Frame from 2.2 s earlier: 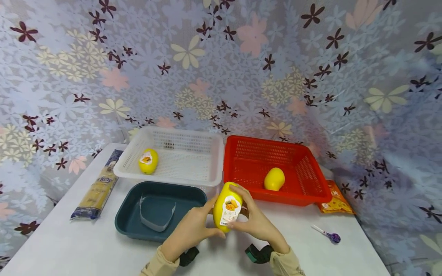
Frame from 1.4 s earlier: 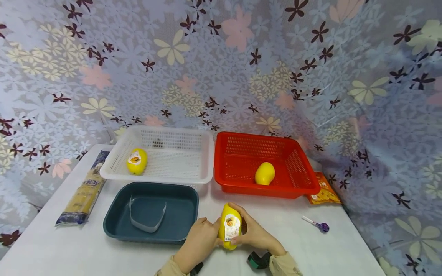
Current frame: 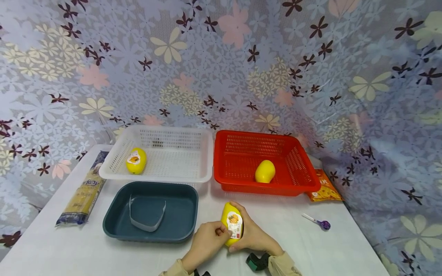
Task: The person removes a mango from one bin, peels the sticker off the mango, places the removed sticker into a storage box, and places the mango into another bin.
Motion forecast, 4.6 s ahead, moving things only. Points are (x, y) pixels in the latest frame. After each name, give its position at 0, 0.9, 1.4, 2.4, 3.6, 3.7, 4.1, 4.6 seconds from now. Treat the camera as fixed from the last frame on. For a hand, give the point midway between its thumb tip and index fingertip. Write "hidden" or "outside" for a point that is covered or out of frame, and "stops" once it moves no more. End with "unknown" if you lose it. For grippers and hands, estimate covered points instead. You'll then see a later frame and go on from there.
yellow mango: (232, 224) (228, 225) (220, 220) (220, 216) stops
white mango label sticker: (234, 225) (196, 190) (143, 174) (129, 174) (133, 171) (134, 170) (137, 172) (147, 172)
sticker backing strip: (146, 224) (146, 224) (146, 224) (146, 224) hidden hidden (150, 212) (176, 193)
left hand: (235, 234) (198, 203) (148, 185) (133, 186) (137, 184) (137, 183) (141, 184) (150, 185)
right hand: (235, 222) (233, 222) (229, 214) (156, 201) (142, 225) (143, 223) (153, 208) (182, 185)

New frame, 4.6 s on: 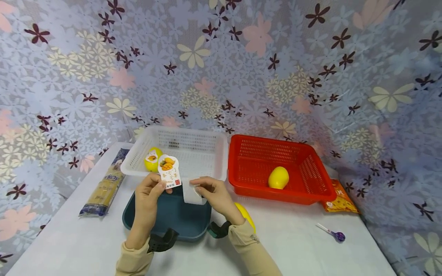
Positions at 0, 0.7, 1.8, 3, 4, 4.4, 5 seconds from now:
white mango label sticker: (169, 171) (200, 182) (218, 192) (218, 192) (217, 192) (213, 196) (214, 198)
sticker backing strip: (194, 192) (216, 177) (220, 180) (221, 180) (220, 179) (215, 183) (216, 184)
left hand: (172, 183) (199, 192) (215, 200) (216, 201) (214, 188) (218, 194) (218, 196)
right hand: (199, 186) (223, 181) (231, 179) (228, 182) (227, 182) (222, 185) (228, 181)

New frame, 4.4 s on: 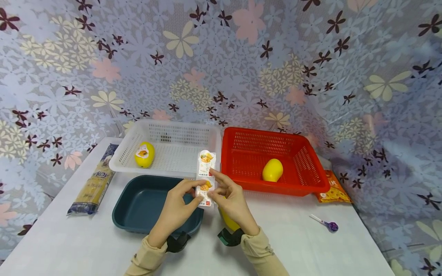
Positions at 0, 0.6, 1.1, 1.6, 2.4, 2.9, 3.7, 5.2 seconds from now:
yellow mango: (230, 217) (230, 217) (230, 217) (230, 217) (230, 217) (230, 217) (237, 217) (244, 192)
white mango label sticker: (204, 192) (205, 194) (193, 195) (176, 204) (168, 198) (161, 199) stops
sticker backing strip: (205, 179) (206, 181) (196, 184) (181, 195) (173, 196) (170, 202) stops
left hand: (210, 190) (210, 191) (199, 191) (185, 195) (179, 193) (203, 187) (245, 210) (256, 196)
right hand: (214, 180) (220, 177) (226, 174) (237, 174) (279, 177) (286, 185) (285, 187) unknown

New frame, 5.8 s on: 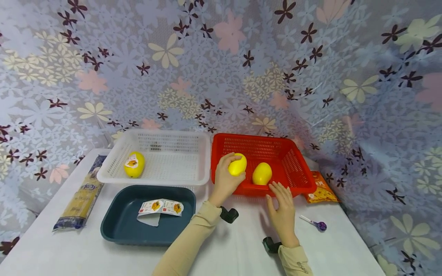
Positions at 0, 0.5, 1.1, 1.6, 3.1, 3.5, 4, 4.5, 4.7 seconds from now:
yellow mango: (237, 165) (241, 165) (249, 178) stops
left hand: (248, 166) (252, 162) (254, 163) (246, 169) (168, 182) (166, 184) (164, 184) (151, 184) (151, 183)
right hand: (273, 189) (273, 189) (273, 189) (272, 189) (259, 190) (251, 188) (223, 169) (193, 148) (179, 140)

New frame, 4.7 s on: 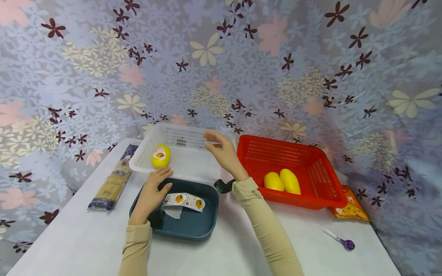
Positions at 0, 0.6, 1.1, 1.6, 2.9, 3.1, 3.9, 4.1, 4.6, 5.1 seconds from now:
yellow mango: (161, 156) (161, 156) (161, 156) (160, 158) (156, 146) (160, 141) (195, 155) (204, 164) (238, 190) (253, 223)
white mango label sticker: (160, 153) (160, 153) (160, 153) (160, 154) (152, 150) (158, 144) (194, 160) (203, 168) (235, 193) (250, 222)
left hand: (178, 177) (178, 177) (177, 177) (177, 177) (175, 177) (176, 177) (186, 171) (203, 176) (238, 196) (255, 225)
right hand: (210, 137) (189, 132) (177, 141) (164, 152) (163, 139) (168, 134) (202, 145) (212, 151) (247, 176) (262, 213)

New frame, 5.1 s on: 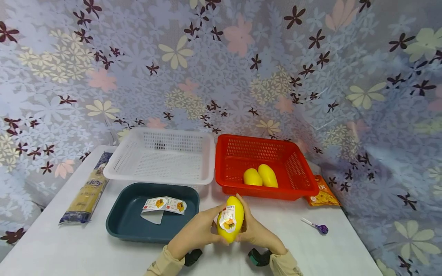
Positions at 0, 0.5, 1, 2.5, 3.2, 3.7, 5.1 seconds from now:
sticker backing strip: (163, 206) (163, 206) (163, 206) (163, 206) (163, 206) (163, 206) (152, 211)
white mango label sticker: (228, 219) (235, 227) (235, 223) (214, 197) (179, 183) (162, 185) (134, 186)
left hand: (233, 221) (233, 224) (233, 223) (212, 201) (178, 187) (163, 188) (133, 189)
right hand: (240, 209) (236, 219) (238, 219) (232, 221) (230, 218) (223, 202) (155, 206)

